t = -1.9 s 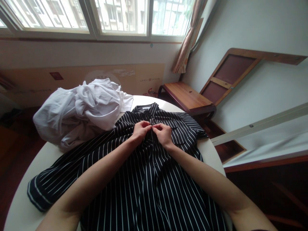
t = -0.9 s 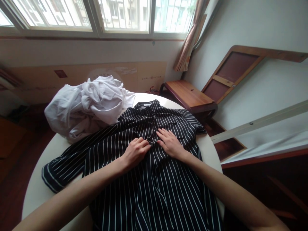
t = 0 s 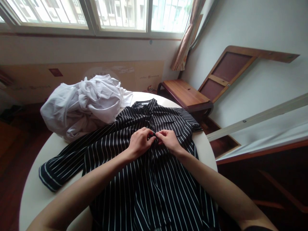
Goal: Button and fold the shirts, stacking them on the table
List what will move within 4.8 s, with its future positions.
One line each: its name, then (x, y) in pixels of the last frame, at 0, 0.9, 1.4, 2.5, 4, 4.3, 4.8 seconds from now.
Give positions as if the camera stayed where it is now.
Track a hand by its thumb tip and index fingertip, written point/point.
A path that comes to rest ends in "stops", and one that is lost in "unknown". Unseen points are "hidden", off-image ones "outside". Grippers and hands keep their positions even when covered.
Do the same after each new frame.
left hand: (154, 137)/(152, 135) (153, 135)/(153, 137) (152, 134)/(154, 134) (149, 149)/(144, 151) (150, 132)/(150, 134) stops

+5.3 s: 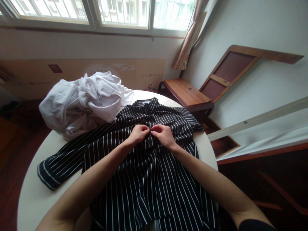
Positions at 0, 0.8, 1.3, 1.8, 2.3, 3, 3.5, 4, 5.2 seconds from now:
black shirt with white stripes: (148, 155) (149, 155) (148, 156) (149, 158) (148, 162) stops
left hand: (150, 131)/(151, 133) (150, 129)/(151, 132) (147, 130)/(147, 129) (138, 165)/(144, 145) (148, 162)/(149, 155) (151, 163)/(143, 162) (155, 151)/(153, 152) (151, 148)/(152, 152) (152, 147)/(152, 147)
right hand: (151, 132)/(151, 130) (153, 132)/(154, 129) (157, 134)/(156, 131) (163, 151)/(161, 135) (157, 166)/(153, 158) (155, 151)/(156, 153) (155, 147)/(154, 149) stops

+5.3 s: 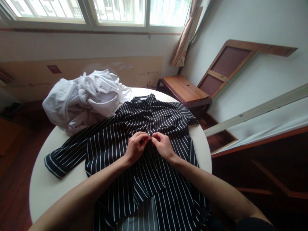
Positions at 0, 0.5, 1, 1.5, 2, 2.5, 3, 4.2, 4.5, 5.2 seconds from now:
black shirt with white stripes: (145, 151) (144, 151) (145, 152) (144, 152) (145, 152) (145, 152) (145, 152) (145, 153) (145, 155) (145, 144)
left hand: (149, 138)/(150, 139) (145, 147)/(147, 146) (147, 145)/(147, 143) (147, 139)/(147, 140) (147, 138)/(147, 140) (147, 136)/(147, 138) (148, 136)/(149, 139) (142, 169)/(140, 170) (140, 184)/(136, 183) (143, 144)/(143, 126)
right hand: (151, 138)/(150, 139) (156, 133)/(157, 138) (155, 140)/(156, 139) (153, 138)/(154, 141) (150, 138)/(149, 138) (153, 138)/(148, 137) (150, 137)/(148, 138) (158, 150)/(156, 138) (164, 145)/(163, 143) (157, 120)/(160, 112)

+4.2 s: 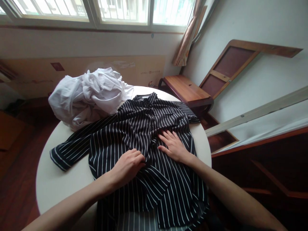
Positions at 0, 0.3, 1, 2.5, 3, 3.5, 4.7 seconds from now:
black shirt with white stripes: (147, 150) (147, 151) (146, 142) stops
left hand: (143, 164)/(141, 166) (142, 178)/(138, 177) (145, 141)/(145, 124) (152, 154)/(149, 150) (148, 152)/(146, 151) (158, 208)/(155, 168) (152, 156)/(146, 155)
right hand: (159, 147)/(157, 136) (165, 142)/(164, 140) (158, 119)/(161, 111) (169, 191)/(171, 193) (152, 147)/(157, 146) (158, 141)/(158, 141) (158, 158)/(160, 155)

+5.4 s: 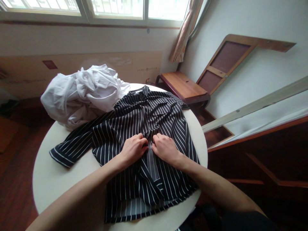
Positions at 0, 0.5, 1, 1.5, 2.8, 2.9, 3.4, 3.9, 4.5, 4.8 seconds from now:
left hand: (147, 147)/(147, 145) (150, 148)/(148, 148) (153, 139)/(152, 141) (153, 138)/(152, 142) (152, 138)/(152, 139) (152, 138)/(152, 139) (151, 138)/(153, 139) (150, 137)/(152, 142) (151, 136)/(152, 138) (151, 136)/(151, 134)
right hand: (154, 143)/(154, 143) (165, 137)/(166, 137) (158, 139)/(157, 141) (157, 139)/(154, 141) (155, 137)/(154, 137) (155, 137)/(154, 137) (158, 138)/(153, 137) (154, 138)/(152, 138) (154, 139)/(151, 140) (153, 137)/(153, 137)

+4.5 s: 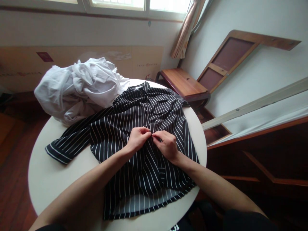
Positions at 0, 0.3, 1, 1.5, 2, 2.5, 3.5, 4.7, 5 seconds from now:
left hand: (151, 133)/(151, 135) (151, 133)/(151, 131) (151, 135)/(149, 133) (152, 134)/(151, 133) (149, 176)/(148, 170) (128, 170)/(129, 174) (146, 164)/(143, 164) (142, 130)/(142, 131) (147, 134)/(145, 136)
right hand: (154, 136)/(151, 137) (153, 135)/(153, 135) (156, 134)/(153, 136) (154, 133)/(154, 135) (158, 143)/(155, 132) (161, 149)/(160, 142) (158, 151)/(158, 154) (153, 130)/(154, 126) (151, 132)/(152, 127)

